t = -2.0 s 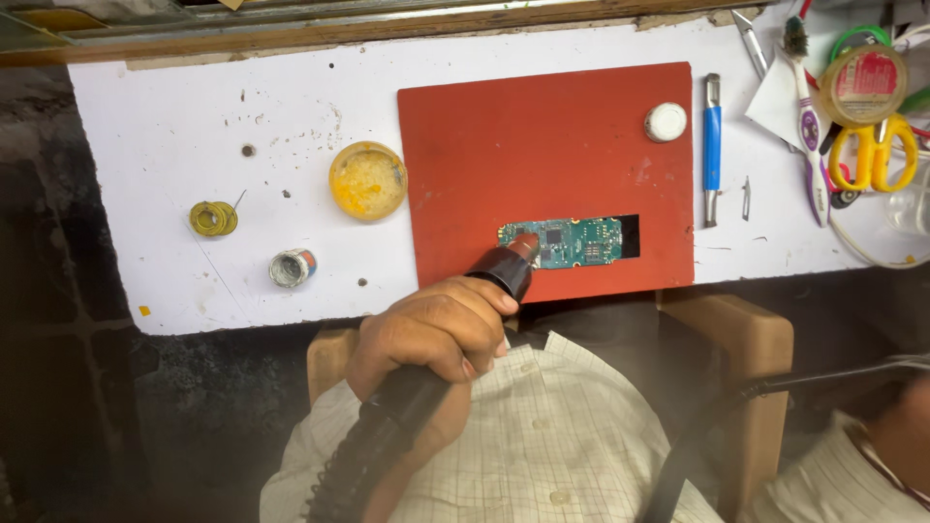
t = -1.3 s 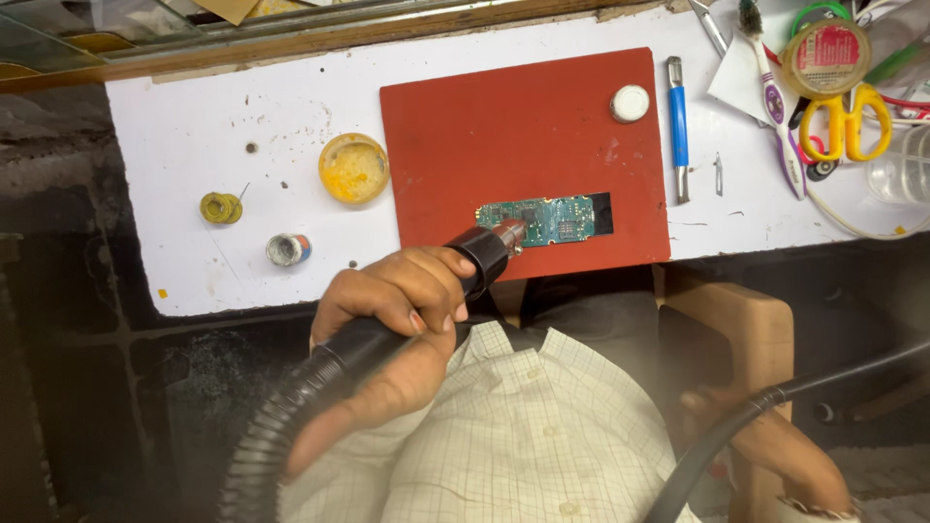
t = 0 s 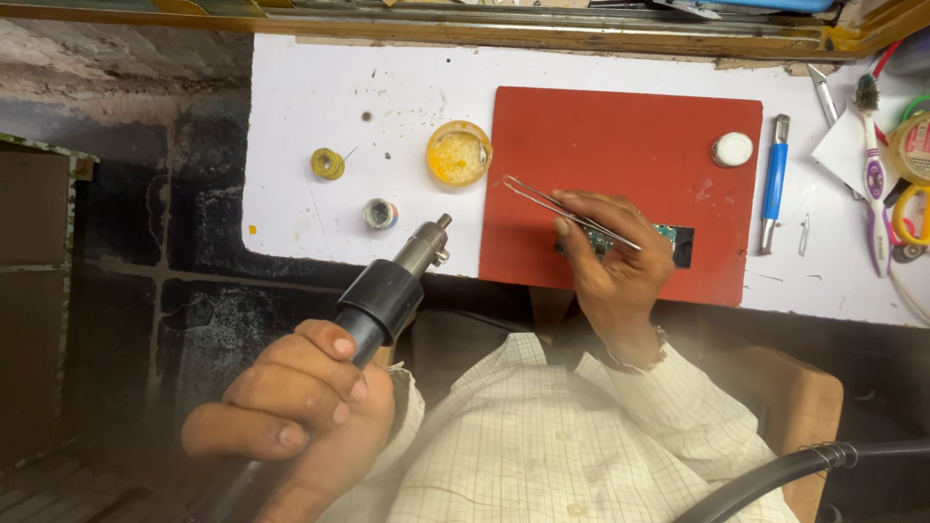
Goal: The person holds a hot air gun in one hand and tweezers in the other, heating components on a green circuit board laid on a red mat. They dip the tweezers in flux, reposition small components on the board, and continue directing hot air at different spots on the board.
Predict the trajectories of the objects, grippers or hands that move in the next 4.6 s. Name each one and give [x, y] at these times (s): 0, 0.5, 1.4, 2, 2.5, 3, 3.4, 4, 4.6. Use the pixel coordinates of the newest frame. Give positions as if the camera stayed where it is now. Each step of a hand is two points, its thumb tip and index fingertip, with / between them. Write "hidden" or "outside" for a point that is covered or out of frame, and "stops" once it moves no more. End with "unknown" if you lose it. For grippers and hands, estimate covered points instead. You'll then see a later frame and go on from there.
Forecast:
black hot air gun with metal nozzle: [378, 304] [375, 302] [371, 303] [383, 309] [567, 270] [579, 241] [583, 234] [587, 235] [571, 244]
curved metal tweezers: [573, 214] [476, 171] [477, 156] [596, 230] [748, 280] [724, 284] [701, 288] [695, 285] [651, 285]
left hand: outside/[280, 429] outside/[280, 427] outside/[278, 422] outside/[280, 457] [477, 340]/[496, 340] [555, 291]/[520, 305] [521, 283]/[519, 299] [495, 293]/[525, 302] [502, 301]/[511, 314]
right hand: [560, 217]/[566, 198] [461, 171]/[457, 155] [471, 163]/[467, 142] [587, 239]/[598, 217] [726, 272]/[750, 266] [701, 278]/[723, 270] [685, 278]/[703, 273] [678, 279]/[695, 272] [635, 280]/[645, 269]

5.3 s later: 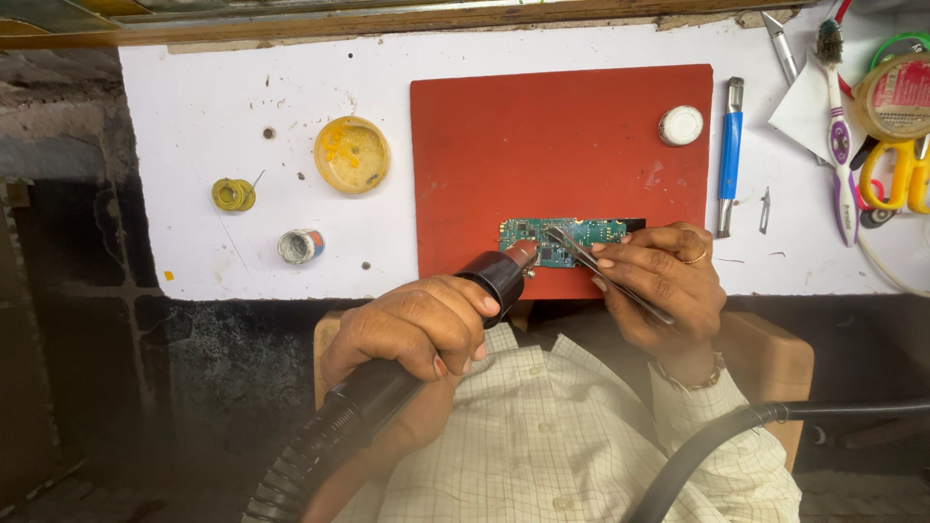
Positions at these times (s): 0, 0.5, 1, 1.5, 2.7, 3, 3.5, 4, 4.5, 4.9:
black hot air gun with metal nozzle: [485, 285] [496, 291] [481, 283] [483, 282] [497, 283] [498, 285] [504, 281] [497, 279] stops
curved metal tweezers: [609, 278] [620, 278] [625, 276] [626, 276] [627, 277] [630, 279] [628, 277] [630, 276] [629, 276] [617, 276]
left hand: [402, 370]/[426, 368] [430, 379]/[442, 378] [372, 392]/[418, 368] [372, 375]/[423, 358] [368, 389]/[430, 360] [366, 406]/[430, 365] [360, 401]/[438, 357] [366, 390]/[432, 356] [329, 437]/[431, 356] [354, 407]/[428, 362]
right hand: [596, 269]/[604, 263] [609, 269]/[615, 264] [615, 266]/[620, 261] [616, 267]/[619, 262] [615, 269]/[621, 264] [617, 269]/[623, 264] [616, 269]/[622, 264] [621, 268]/[624, 265] [619, 268]/[624, 263] [606, 269]/[613, 265]

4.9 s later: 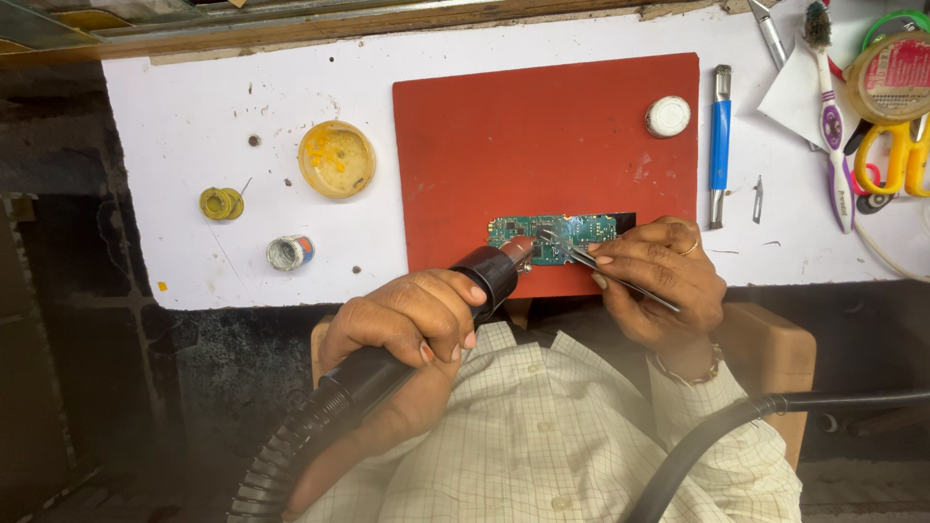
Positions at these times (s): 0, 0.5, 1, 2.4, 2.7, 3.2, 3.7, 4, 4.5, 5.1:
left hand: [336, 408]/[415, 361] [337, 408]/[416, 361] [356, 386]/[415, 360] [363, 385]/[416, 364] [359, 386]/[414, 360] [352, 389]/[412, 363] [373, 380]/[412, 363] [371, 378]/[411, 363] [345, 395]/[408, 364] [345, 400]/[410, 364]

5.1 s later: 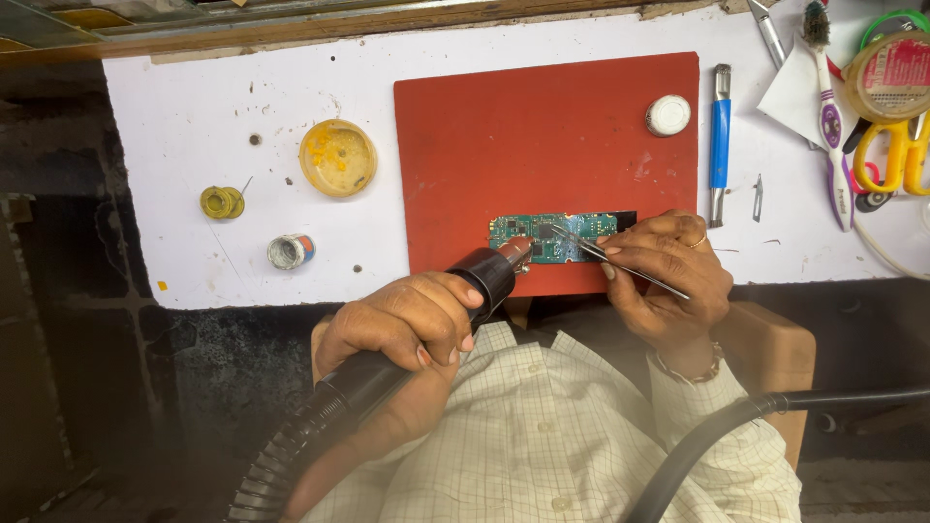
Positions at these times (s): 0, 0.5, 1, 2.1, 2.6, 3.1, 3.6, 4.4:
black hot air gun with metal nozzle: [478, 280] [481, 282] [490, 279] [235, 408] [245, 412] [192, 429] [137, 432] [148, 426]
curved metal tweezers: [619, 263] [620, 267] [615, 270] [357, 169] [367, 154] [369, 140] [369, 135] [381, 139]
left hand: [348, 400]/[411, 363] [340, 413]/[414, 367] [354, 399]/[425, 362] outside outside outside outside outside
right hand: [609, 254]/[613, 251] [613, 260]/[615, 254] [608, 261]/[610, 256] [344, 168]/[335, 152] [359, 153]/[347, 132] [359, 146]/[355, 125] [357, 143]/[356, 122] [380, 150]/[375, 130]

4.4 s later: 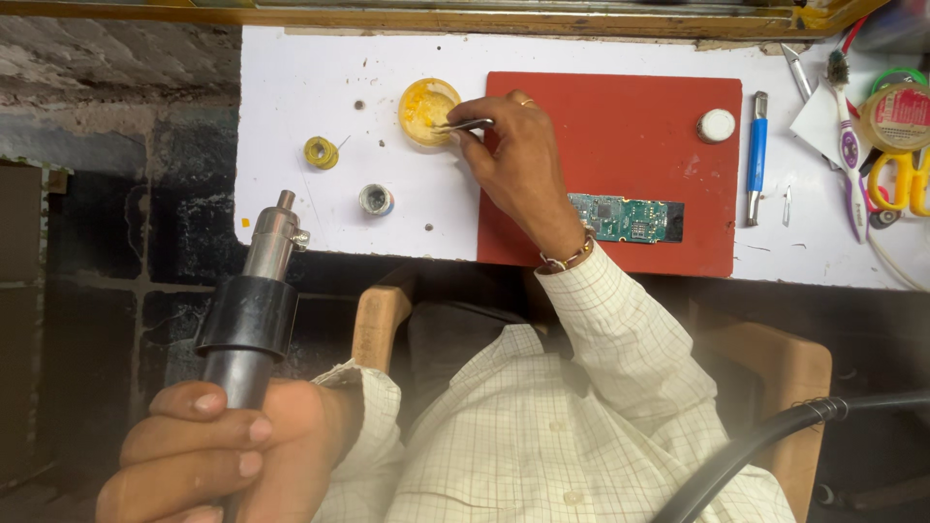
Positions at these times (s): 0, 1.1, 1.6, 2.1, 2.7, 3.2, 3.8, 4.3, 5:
black hot air gun with metal nozzle: [248, 321] [250, 319] [254, 319] [335, 294] [520, 260] [531, 257] [492, 284] [530, 282] [573, 245]
curved metal tweezers: [464, 125] [457, 122] [467, 116] [587, 143] [669, 251] [654, 246] [702, 239] [725, 232] [722, 234]
left hand: [169, 519]/[221, 486] outside/[217, 490] outside/[215, 494] [319, 474]/[283, 437] [507, 374]/[463, 366] [518, 363]/[471, 353] [495, 394]/[433, 407] [327, 509]/[418, 368] [348, 416]/[498, 283]
right hand: [460, 135]/[460, 116] [447, 127]/[448, 112] [457, 120]/[457, 106] [577, 155]/[588, 131] [654, 252]/[666, 241] [640, 248]/[651, 235] [685, 238]/[702, 225] [709, 226]/[725, 218] [709, 231]/[725, 220]

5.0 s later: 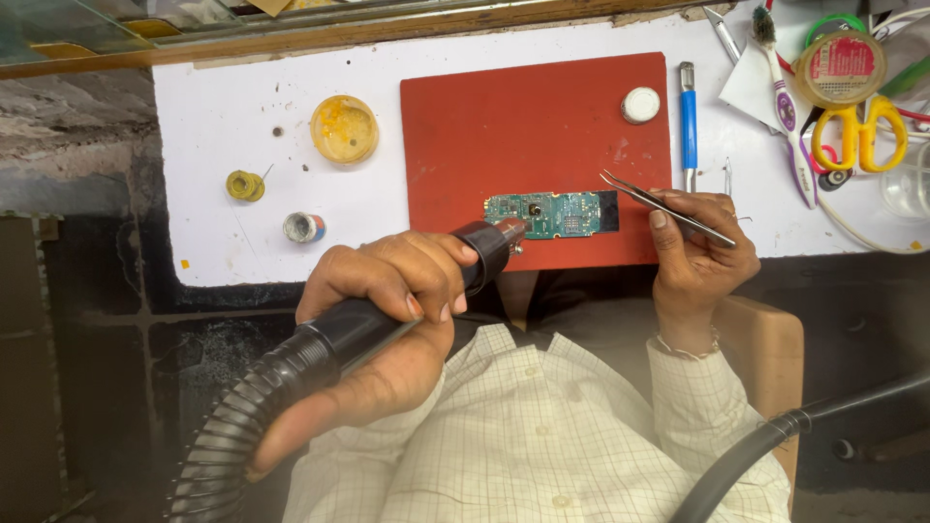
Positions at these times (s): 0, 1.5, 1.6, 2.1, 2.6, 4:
black hot air gun with metal nozzle: [474, 256] hidden hidden hidden hidden [455, 271]

